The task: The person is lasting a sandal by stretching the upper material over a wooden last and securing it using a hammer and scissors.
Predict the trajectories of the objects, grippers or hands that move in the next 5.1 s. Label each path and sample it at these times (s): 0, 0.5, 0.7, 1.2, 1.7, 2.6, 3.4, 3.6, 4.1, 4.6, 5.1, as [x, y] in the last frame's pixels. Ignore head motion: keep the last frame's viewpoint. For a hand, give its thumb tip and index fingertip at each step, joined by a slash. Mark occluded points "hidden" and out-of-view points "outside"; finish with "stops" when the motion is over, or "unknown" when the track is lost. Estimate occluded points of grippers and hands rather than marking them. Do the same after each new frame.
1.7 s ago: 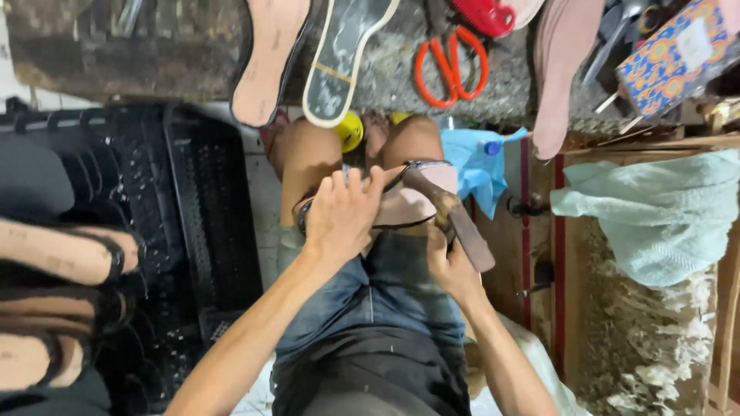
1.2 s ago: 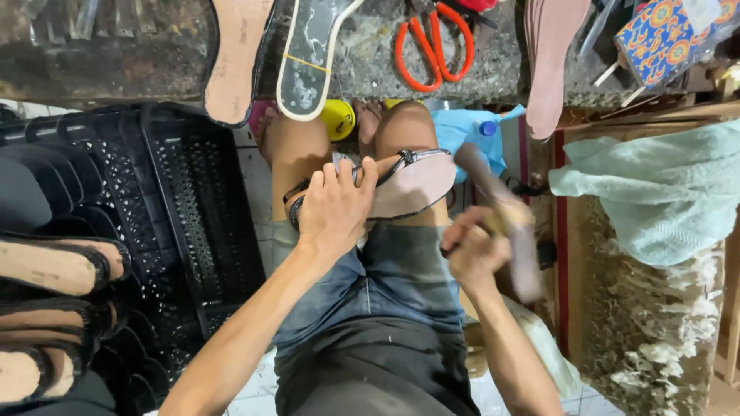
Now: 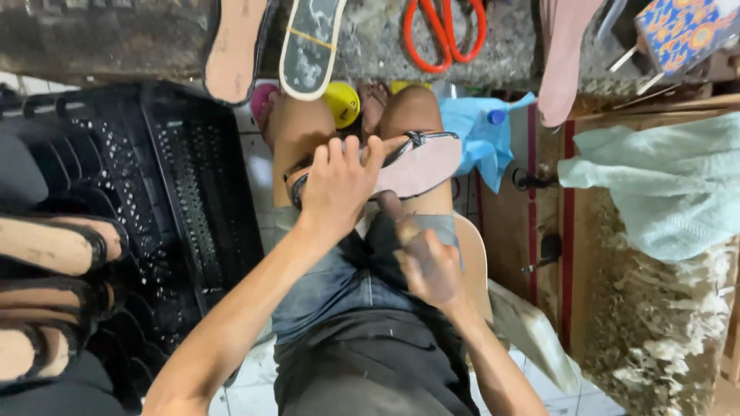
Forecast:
hammer with dark handle: [414, 240] [438, 188] [387, 283] [347, 315] stops
orange-handled scissors: [444, 23] [444, 23] [444, 23] [440, 0] [468, 179] [433, 284] [431, 290] [434, 285] [436, 270] [429, 259] [443, 259]
black strappy sandal with pink sole: [382, 171] [382, 167] [376, 172] [388, 189] [321, 235] [330, 251] [353, 270] [345, 273] [339, 282] [340, 286] [325, 295]
wooden shoe last: [387, 147] [388, 139] hidden hidden hidden hidden hidden hidden [308, 269] [318, 270] [314, 266]
left hand: [360, 154]/[371, 138] [353, 159]/[371, 139] [354, 179]/[365, 143] [385, 214]/[373, 158] [311, 244]/[293, 197] [327, 257]/[303, 208] [352, 281]/[329, 224] [346, 281]/[330, 226] [347, 293]/[333, 226] [356, 302]/[343, 231] [349, 298]/[346, 233]
right hand: [427, 257]/[431, 260] [415, 216]/[427, 214] [389, 296]/[399, 278] [432, 52]/[445, 39] [439, 199]/[461, 196] [433, 338]/[430, 293] [413, 327]/[446, 286] [410, 320]/[440, 277] [406, 318]/[456, 273] [401, 316]/[445, 251] [416, 309]/[462, 248]

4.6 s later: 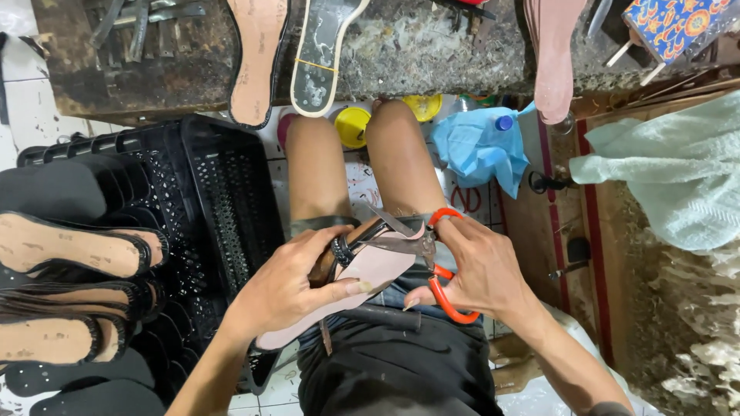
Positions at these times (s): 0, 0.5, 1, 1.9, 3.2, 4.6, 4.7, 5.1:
hammer with dark handle: [361, 313] [361, 313] [361, 313] [341, 302] [474, 214] [347, 310] stops
orange-handled scissors: [432, 254] [448, 256] [464, 121] [445, 38] stops
black strappy sandal with pink sole: [347, 277] [334, 286] [325, 245] [367, 193] [381, 176] [337, 205] [360, 212] [300, 219]
wooden shoe last: [326, 263] [324, 261] [309, 227] hidden hidden [349, 215] [371, 225] [319, 228]
left hand: [360, 290]/[349, 229] [353, 286]/[353, 232] [341, 244]/[341, 199] [394, 207]/[375, 165] [360, 181]/[386, 139] [371, 260]/[373, 221] [375, 266]/[370, 229] [354, 266]/[282, 214]
right hand: [405, 306]/[447, 245] [423, 303]/[464, 243] [452, 138]/[475, 126] [360, 317]/[351, 290] [465, 233]/[458, 253] [373, 303]/[389, 265] [378, 283]/[395, 253] [346, 293]/[370, 243]

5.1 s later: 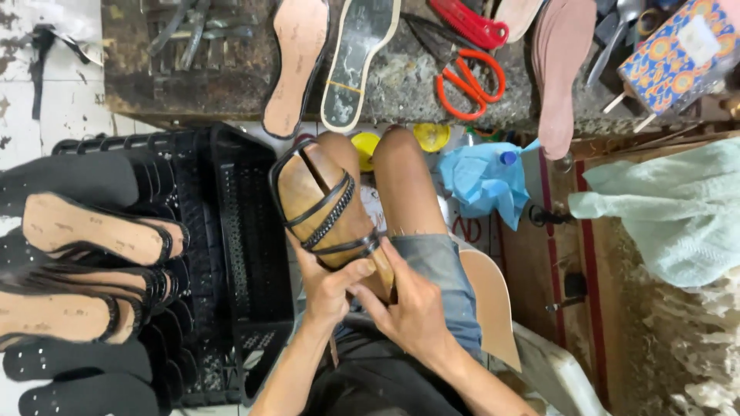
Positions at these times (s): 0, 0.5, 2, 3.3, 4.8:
black strappy sandal with pink sole: [324, 214] [308, 179] outside stops
wooden shoe last: [338, 226] [348, 219] [375, 198] [335, 231] [378, 335]
tan insole with black edging: [295, 64] [295, 64] [281, 13] [266, 199] [353, 274]
left hand: [370, 260]/[306, 209] [354, 216]/[296, 173] [304, 40]/[274, 8] [311, 224]/[351, 190] [377, 328]/[411, 314]
right hand: [358, 288]/[386, 242] [361, 284]/[390, 237] [413, 169]/[404, 152] [361, 316]/[390, 251] [386, 266]/[378, 251]

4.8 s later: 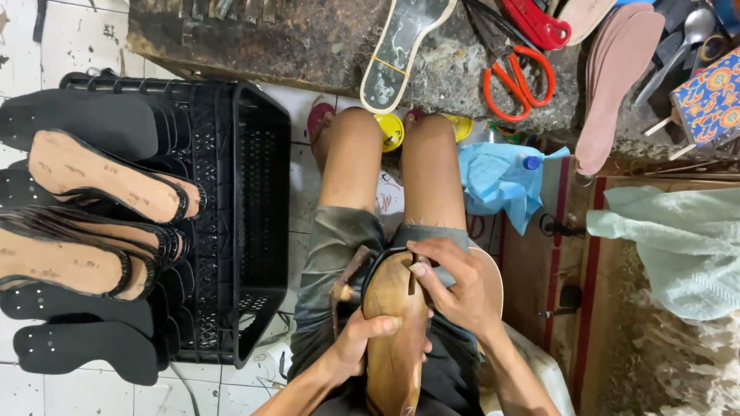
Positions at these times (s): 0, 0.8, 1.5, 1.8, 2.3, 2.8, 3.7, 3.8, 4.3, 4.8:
wooden shoe last: [395, 329] [373, 264] [366, 221] [371, 232] [389, 263] [402, 337] [410, 352] [410, 352] [412, 358] [420, 360]
tan insole with black edging: [376, 263] [359, 211] [356, 169] [358, 177] [368, 189] [387, 262] [402, 279] [402, 278] [411, 297] [415, 307]
thin black strap: [499, 23] [499, 23] [484, 9] outside [458, 140] [398, 317] [429, 328] [426, 328] [407, 350] [408, 357]
left hand: [396, 323]/[427, 311] [385, 249]/[357, 235] [373, 197]/[354, 195] [376, 204]/[357, 200] [400, 225]/[374, 212] [423, 302]/[396, 262] [406, 335]/[404, 287] [407, 337]/[402, 286] [386, 347]/[399, 301] [389, 347]/[403, 304]
right hand: [416, 263]/[408, 246] [417, 98]/[405, 82] [492, 10]/[503, 4] outside [476, 161]/[478, 153] [438, 322]/[439, 317] [449, 327]/[455, 332] [451, 327]/[456, 332] [456, 335]/[457, 328] [455, 326]/[449, 324]

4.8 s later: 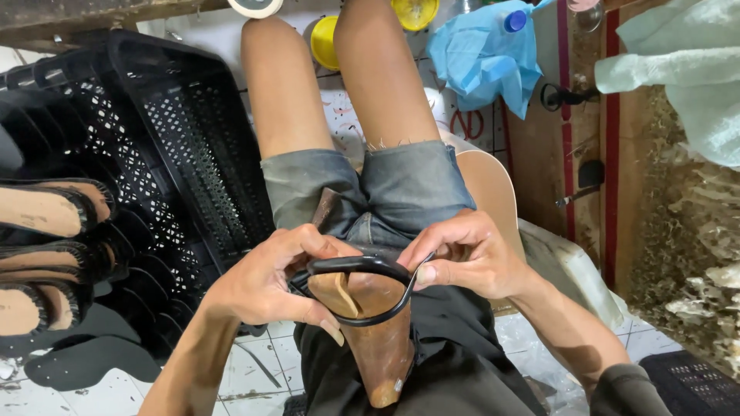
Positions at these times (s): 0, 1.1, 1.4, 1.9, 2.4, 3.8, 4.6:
wooden shoe last: [372, 329] [384, 311] [406, 304] [415, 308] [422, 310] [408, 303] [335, 157]
tan insole with black edging: [358, 265] [358, 241] [371, 235] [372, 246] [387, 246] [377, 251] [304, 189]
thin black strap: [370, 320] [376, 301] [395, 289] [389, 286] [401, 280] [393, 293] [260, 146]
left hand: [335, 321]/[342, 266] [361, 319]/[341, 263] [379, 302]/[347, 236] [342, 297]/[341, 300] [354, 267]/[361, 260] [359, 280]/[418, 239] [240, 168]/[226, 152]
right hand: [412, 275]/[407, 272] [404, 300]/[390, 267] [387, 267]/[382, 221] [411, 263]/[405, 222] [423, 261]/[415, 216] [392, 276]/[378, 222] [394, 203]/[383, 132]

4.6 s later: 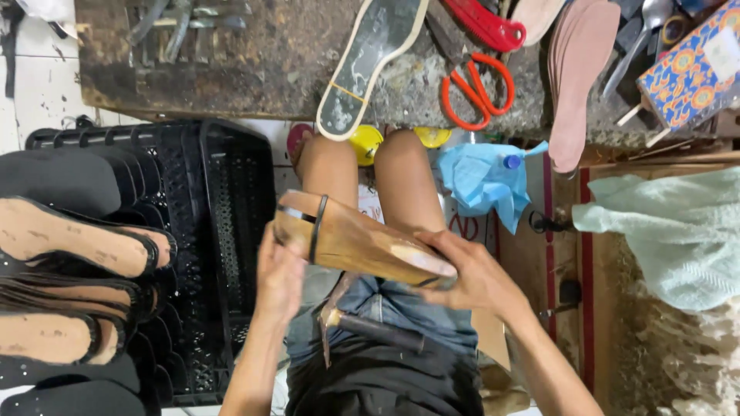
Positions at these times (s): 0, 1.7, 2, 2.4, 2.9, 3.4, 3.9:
wooden shoe last: [364, 243] [370, 214] [374, 222] [374, 222] [374, 222] [373, 231] [380, 223]
tan insole with black edging: [347, 268] hidden hidden hidden hidden [344, 220] [381, 199]
thin black strap: [317, 228] [325, 190] [327, 199] [330, 212] [330, 212] [368, 229] [417, 209]
thin black strap: hidden hidden [357, 78] [387, 250] [510, 335] [426, 309] [419, 292]
left hand: [300, 243]/[290, 228] [391, 200]/[385, 196] [354, 185]/[358, 167] [374, 221]/[375, 216] [363, 257]/[384, 261] [399, 257]/[368, 226] [342, 240]/[340, 209]

